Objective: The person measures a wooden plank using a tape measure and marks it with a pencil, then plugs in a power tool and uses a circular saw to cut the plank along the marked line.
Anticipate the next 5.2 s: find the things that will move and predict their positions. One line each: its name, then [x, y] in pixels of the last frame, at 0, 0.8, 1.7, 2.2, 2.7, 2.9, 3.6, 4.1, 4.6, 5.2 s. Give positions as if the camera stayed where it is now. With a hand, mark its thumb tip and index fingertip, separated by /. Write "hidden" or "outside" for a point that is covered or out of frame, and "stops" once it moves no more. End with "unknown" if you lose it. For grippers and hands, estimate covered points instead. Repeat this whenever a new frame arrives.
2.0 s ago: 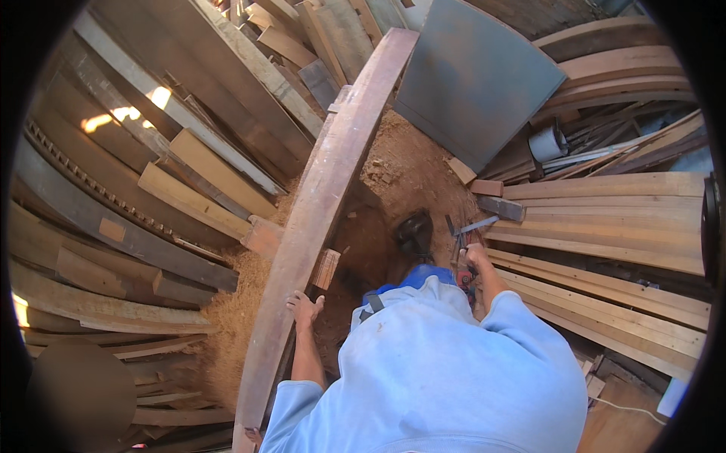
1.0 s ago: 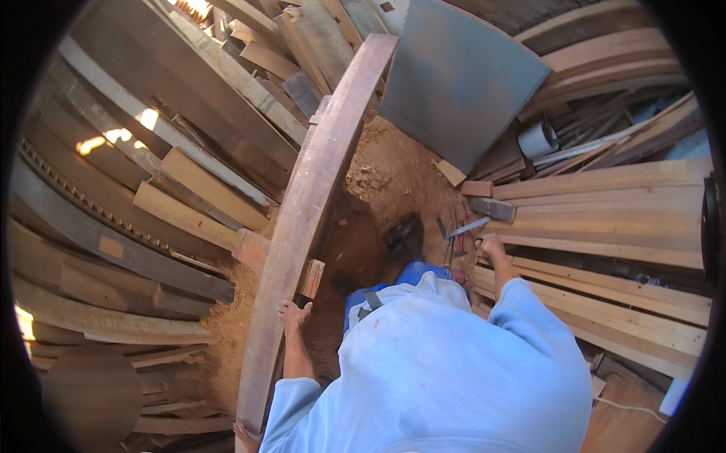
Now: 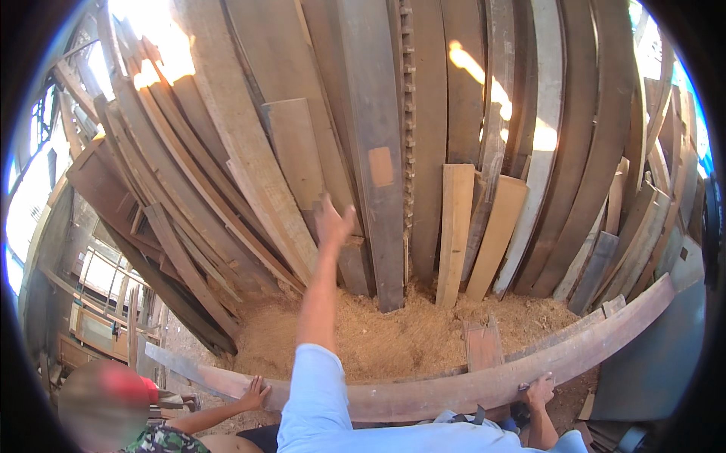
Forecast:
long wooden plank: [482, 391] [492, 398] [485, 385] [490, 380] [487, 380] [482, 377] [487, 383] stops
yellow and black tape measure: hidden hidden hidden hidden hidden hidden hidden hidden [509, 405] [485, 400]
dark pencil: hidden hidden hidden [534, 390] [530, 385] [532, 386] [537, 389] [538, 385] [527, 394] [503, 396]
left hand: [351, 210]/[324, 196] [336, 142]/[302, 127] [430, 386]/[421, 370] [417, 378]/[406, 373] [417, 377]/[407, 374] [425, 381]/[415, 371] [446, 383]/[437, 371] [446, 381]/[438, 369] [476, 393]/[475, 372] [487, 401]/[484, 383]
right hand: [527, 386]/[553, 373] [527, 398]/[556, 382] [537, 384]/[548, 374] [531, 388]/[536, 392] [529, 382]/[531, 386] [531, 384]/[534, 389] [533, 384]/[535, 390] [534, 382]/[539, 389] [514, 384]/[509, 388] [488, 394]/[486, 398]

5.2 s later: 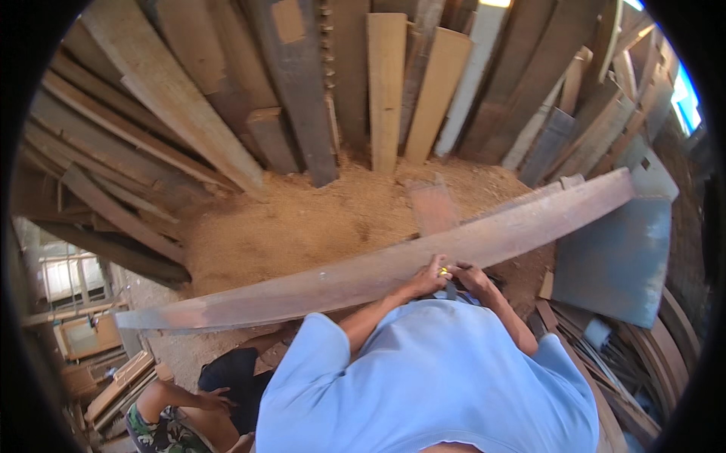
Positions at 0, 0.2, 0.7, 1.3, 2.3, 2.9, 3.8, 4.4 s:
yellow and black tape measure: [444, 273] [432, 272] [428, 272] [414, 267] [455, 259] [432, 261] [409, 257] [409, 255]
dark pencil: [463, 267] [485, 252] [488, 262] [558, 233] [568, 217] [536, 232] [512, 226] [487, 231]
left hand: [446, 275]/[438, 254] [438, 278]/[436, 259] [438, 266]/[439, 262] [418, 273]/[419, 268] [467, 261]/[467, 259] [438, 273]/[446, 250] [418, 270]/[418, 249] [417, 269]/[419, 248]
right hand: [446, 267]/[445, 271] [470, 250]/[470, 254] [479, 251]/[473, 253] [546, 216]/[542, 224] [566, 208]/[563, 215] [534, 228]/[535, 228] [493, 219]/[493, 216] [472, 233]/[470, 231]

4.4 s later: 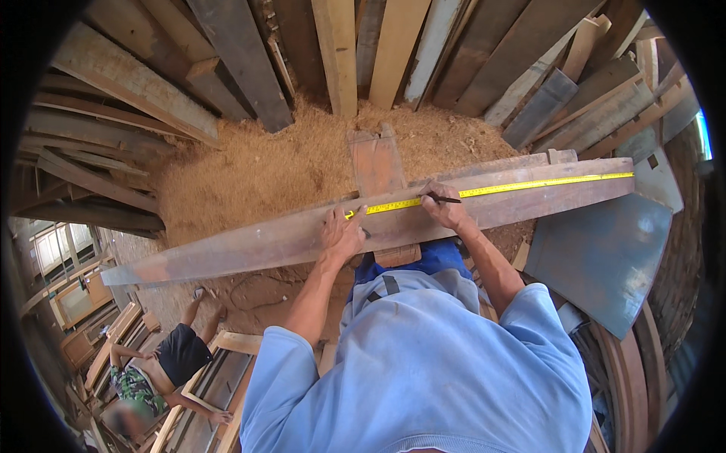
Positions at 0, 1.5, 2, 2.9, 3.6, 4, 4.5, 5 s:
long wooden plank: [388, 221] [388, 221] [388, 221] [388, 221] [393, 209] [386, 205] [377, 189] [351, 168]
yellow and black tape measure: [351, 215] [350, 215] [349, 214] [413, 243] [417, 288] [420, 292] [413, 318] [431, 303]
dark pencil: [446, 199] [442, 196] [484, 202] [439, 254] [434, 290] hidden hidden hidden
left hand: [358, 232]/[364, 208] [359, 233]/[364, 208] [358, 232]/[363, 207] [376, 233]/[374, 211] [322, 208]/[318, 198] [341, 202]/[330, 186] [356, 174]/[337, 180] [338, 161]/[330, 154]
right hand: [426, 199]/[426, 196] [423, 196]/[423, 194] [463, 188]/[455, 190] [431, 240]/[432, 234] [429, 279]/[427, 278] [417, 291]/[422, 291] [413, 318]/[419, 318] [423, 307]/[430, 305]

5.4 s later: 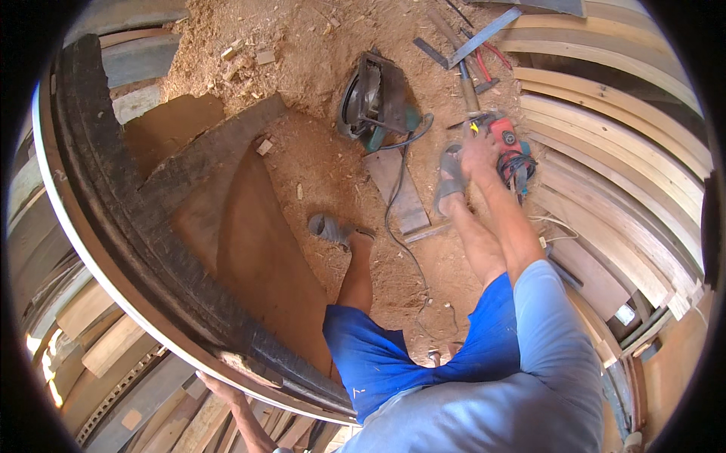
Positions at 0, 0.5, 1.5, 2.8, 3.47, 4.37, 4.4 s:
long wooden plank: [208, 368] [218, 401] [225, 339] [217, 334] [227, 374] stops
wooden saw guide with crosspiece: [398, 190] [398, 190] [433, 283] [147, 352] [200, 326] stops
left hand: [199, 371]/[207, 359] [218, 378]/[204, 373] [212, 360]/[230, 357] [227, 341]/[220, 332] [307, 374]/[258, 361] [289, 372]/[248, 358] [284, 374]/[246, 362]
right hand: [467, 153]/[469, 134] [400, 187]/[412, 174] [409, 242]/[404, 250] [222, 403]/[241, 386] [262, 352]/[292, 341] [293, 362]/[309, 349] [306, 359]/[321, 348]

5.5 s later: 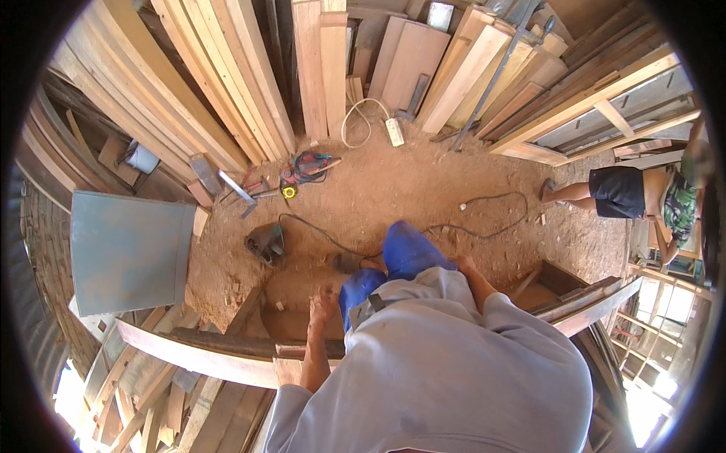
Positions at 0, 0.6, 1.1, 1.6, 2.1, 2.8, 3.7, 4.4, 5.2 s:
white power strip: [395, 133] [395, 133] [395, 133] [395, 133] [395, 133] [399, 163] [363, 185] [347, 191] [381, 187]
black power cord with white plug: [463, 207] [463, 207] [463, 207] [454, 210] [436, 199] [428, 174] [411, 155] [356, 189] [365, 179]
left hand: [333, 294]/[327, 288] [338, 263]/[330, 259] [397, 251]/[388, 249] [480, 228]/[481, 221] [480, 236]/[480, 233] [449, 215]/[446, 216] [345, 191]/[351, 182] [321, 190]/[334, 181] [359, 179]/[364, 176]
right hand: [447, 263]/[448, 262] [459, 254]/[461, 255] [458, 209]/[461, 210] [454, 212]/[459, 207] [433, 189]/[435, 189] [399, 183]/[407, 190] [432, 154]/[433, 142] [389, 217]/[384, 193] [403, 199]/[398, 176]

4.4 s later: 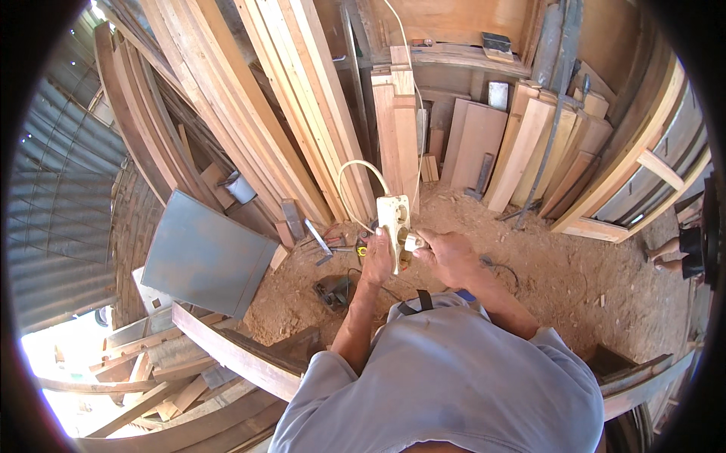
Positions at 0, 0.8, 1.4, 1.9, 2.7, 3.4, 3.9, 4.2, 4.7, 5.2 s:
long wooden plank: [286, 387] [286, 387] [286, 387] [286, 387] [286, 387] [342, 407] [345, 395] [340, 402] [300, 408] [300, 408]
wooden saw guide with crosspiece: hidden hidden hidden [313, 413] [313, 413] [313, 413] [313, 413] [313, 413] [313, 415] [332, 417]
white power strip: [392, 230] [418, 230] [432, 239] [503, 217] hidden hidden hidden hidden hidden hidden
black power cord with white plug: [413, 242] [425, 238] [437, 248] [500, 253] [369, 285] [369, 285] [369, 285] [369, 285] [369, 285] hidden
left hand: [375, 228]/[390, 228] [405, 224]/[414, 227] [421, 233]/[425, 237] [398, 319]/[392, 314] [349, 357]/[342, 359] [386, 420]/[391, 434] [383, 421]/[398, 414] [384, 422]/[397, 420] [364, 376]/[341, 388] [370, 395]/[354, 411]
right hand: [420, 254]/[420, 236] [436, 244]/[434, 225] [444, 250]/[455, 239] [518, 211]/[522, 208] [436, 239]/[437, 239] [363, 263]/[367, 259] [343, 354]/[342, 352] [338, 352]/[339, 348] [326, 370]/[321, 360] [335, 330]/[335, 324]

